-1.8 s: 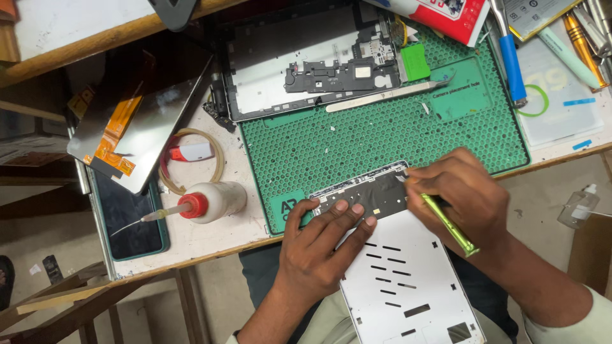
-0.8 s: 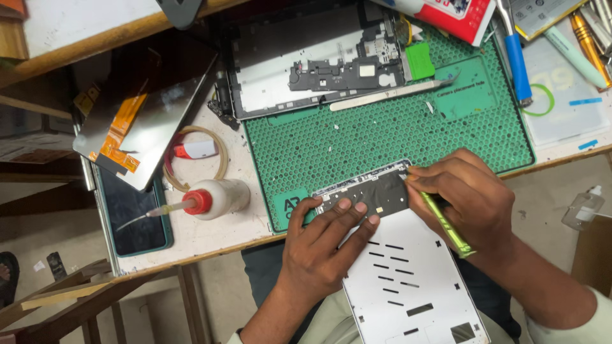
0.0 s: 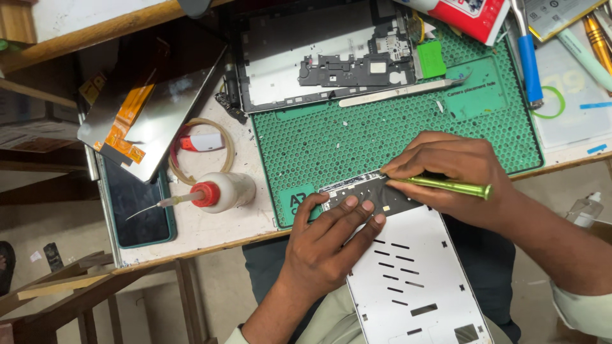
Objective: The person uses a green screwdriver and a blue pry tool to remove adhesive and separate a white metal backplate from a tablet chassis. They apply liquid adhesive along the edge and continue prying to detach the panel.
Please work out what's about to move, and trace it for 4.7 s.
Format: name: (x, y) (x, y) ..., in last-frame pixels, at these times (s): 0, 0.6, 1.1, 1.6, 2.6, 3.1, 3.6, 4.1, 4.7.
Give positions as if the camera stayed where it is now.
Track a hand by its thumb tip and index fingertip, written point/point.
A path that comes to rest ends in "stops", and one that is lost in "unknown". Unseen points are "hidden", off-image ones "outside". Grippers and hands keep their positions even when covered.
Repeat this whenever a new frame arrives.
green screwdriver: (438, 184) (418, 178) (419, 182) (421, 198) (413, 188) (404, 202) (419, 190) (413, 174) (384, 195)
white slotted tablet backplate: (404, 267) (379, 270) (378, 269) (383, 274) (384, 274) (386, 276) stops
left hand: (369, 231)/(380, 216) (355, 235)/(364, 224) (354, 233)/(364, 221) (357, 238)/(366, 226) (358, 238)/(367, 227) (357, 238)/(368, 225) (356, 238)/(367, 226) (357, 237)/(368, 226) (354, 241)/(368, 226)
right hand: (394, 188)/(399, 174) (378, 191)/(382, 181) (378, 190)/(384, 183) (373, 194)/(386, 189) (373, 195)/(381, 184) (367, 200)/(373, 190) (378, 196)/(383, 186) (373, 190)/(380, 181) (362, 192)/(361, 184)

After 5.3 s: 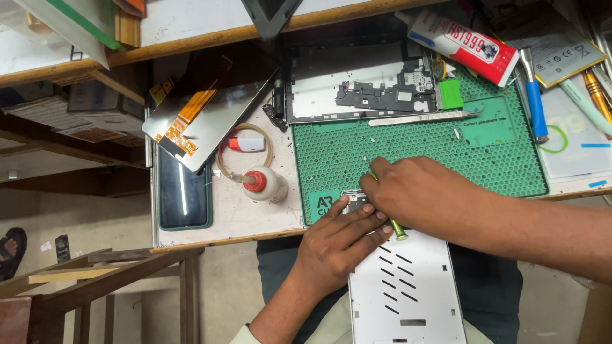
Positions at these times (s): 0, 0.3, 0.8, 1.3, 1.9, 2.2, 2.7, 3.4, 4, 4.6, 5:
green screwdriver: (388, 210) (399, 198) (417, 196) (445, 193) (399, 199) (376, 202) (409, 197) (399, 204) (420, 199) (456, 228) (469, 198)
right hand: (388, 206)/(382, 188) (389, 201)/(383, 189) (389, 196)/(385, 186) (415, 181)/(421, 178) (387, 192)/(377, 184) (371, 198)/(370, 187) (389, 193)/(384, 187) (401, 201)/(391, 186) (394, 198)/(395, 187) (424, 224)/(422, 216) (412, 185)/(430, 184)

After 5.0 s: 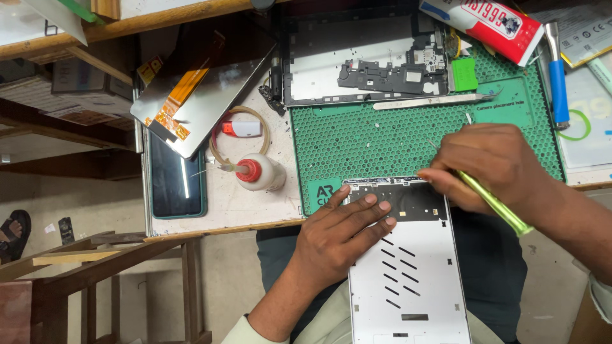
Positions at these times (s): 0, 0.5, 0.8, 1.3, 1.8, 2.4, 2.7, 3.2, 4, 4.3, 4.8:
green screwdriver: (481, 191) (419, 190) (407, 192) (407, 196) (433, 195) (408, 197) (447, 196) (440, 182) (422, 180) (434, 175) (439, 166)
right hand: (419, 175)/(438, 174) (401, 183)/(385, 174) (391, 185)/(379, 176) (388, 190)/(385, 177) (414, 189)/(383, 176) (394, 188)/(349, 183) (427, 197)/(390, 181) (404, 189)/(399, 174) (394, 192)/(388, 181) (395, 186)/(397, 178) (396, 184)/(398, 177)

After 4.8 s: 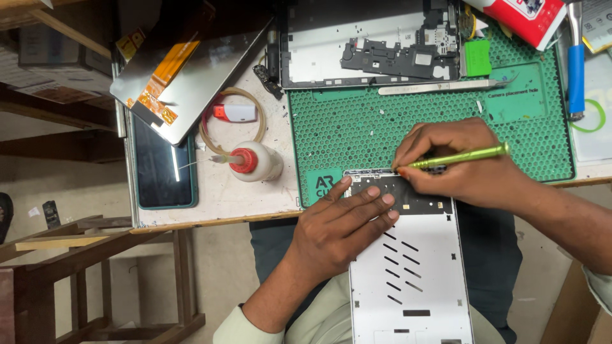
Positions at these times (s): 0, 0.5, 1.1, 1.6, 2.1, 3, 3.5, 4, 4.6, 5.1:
green screwdriver: (449, 159) (446, 163) (436, 168) (435, 165) (435, 164) (428, 175) (428, 182) (453, 197) (472, 180) (469, 158)
left hand: (381, 225)/(393, 213) (384, 225)/(394, 214) (383, 225)/(394, 214) (382, 226)/(395, 214) (384, 225)/(396, 214) (384, 229)/(397, 221) (385, 234)/(399, 223) (387, 232)/(398, 225) (385, 243)/(400, 228) (385, 241)/(400, 227)
right hand: (401, 176)/(404, 169) (399, 179)/(401, 172) (393, 180)/(393, 171) (393, 178)/(392, 169) (392, 179)/(388, 170) (385, 188)/(383, 176) (385, 193)/(389, 185) (410, 200)/(409, 188) (422, 180)/(416, 173) (425, 171)/(420, 164)

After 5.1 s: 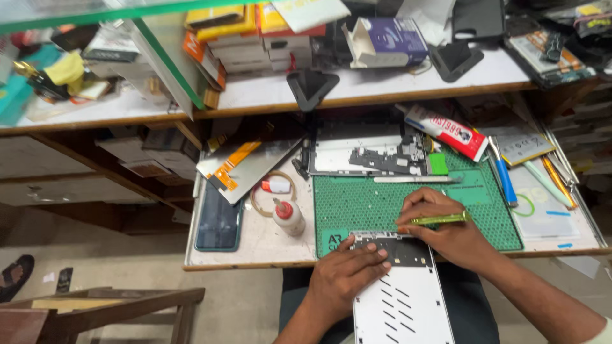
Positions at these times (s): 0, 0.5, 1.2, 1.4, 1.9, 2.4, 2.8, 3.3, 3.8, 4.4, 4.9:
green screwdriver: (432, 221) (416, 220) (403, 220) (403, 217) (396, 208) (384, 213) (392, 225) (384, 227) (483, 162) (505, 188) (505, 188)
blue and silver pry tool: (502, 170) (502, 170) (502, 170) (502, 170) (502, 170) (502, 170) (502, 170) (502, 170) (502, 170) (502, 162) (424, 215)
left hand: (379, 278)/(389, 266) (378, 274)/(386, 262) (380, 270)/(388, 265) (379, 272)/(387, 261) (378, 269)/(385, 260) (379, 268)/(386, 259) (377, 267)/(386, 259) (377, 266)/(386, 259) (376, 267)/(387, 258) (371, 265)/(384, 254) (371, 265)/(381, 254)
right hand: (405, 230)/(401, 224) (392, 236)/(392, 229) (378, 236)/(378, 229) (378, 234)/(377, 228) (381, 233)/(380, 225) (368, 236)/(365, 226) (375, 240)/(375, 231) (369, 244)/(365, 231) (482, 201)/(496, 195) (506, 183)/(520, 181) (405, 229)/(396, 220)

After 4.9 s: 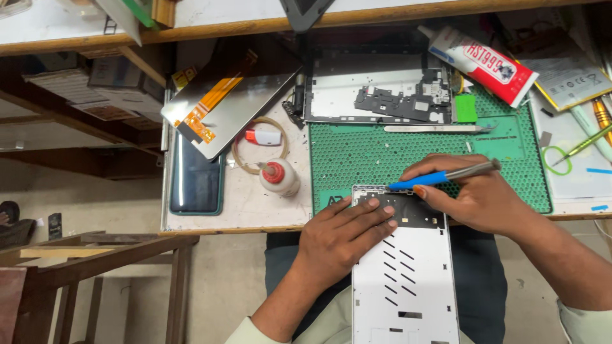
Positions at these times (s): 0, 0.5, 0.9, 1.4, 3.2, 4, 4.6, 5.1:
blue and silver pry tool: (446, 176) (404, 171) (430, 175) (417, 164) hidden hidden (550, 167) (522, 144)
white slotted tablet backplate: (403, 271) (402, 272) (402, 270) (402, 270) (398, 241) (403, 243) (406, 251) (407, 253)
left hand: (379, 236)/(391, 223) (379, 237)/(391, 224) (379, 236)/(389, 222) (382, 234)/(391, 223) (377, 242)/(386, 234) (383, 244)/(388, 234) (385, 240)/(394, 232) (385, 242)/(394, 230)
right hand: (421, 193)/(410, 181) (378, 192)/(371, 180) (395, 194)/(391, 179) (388, 188)/(384, 179) unknown

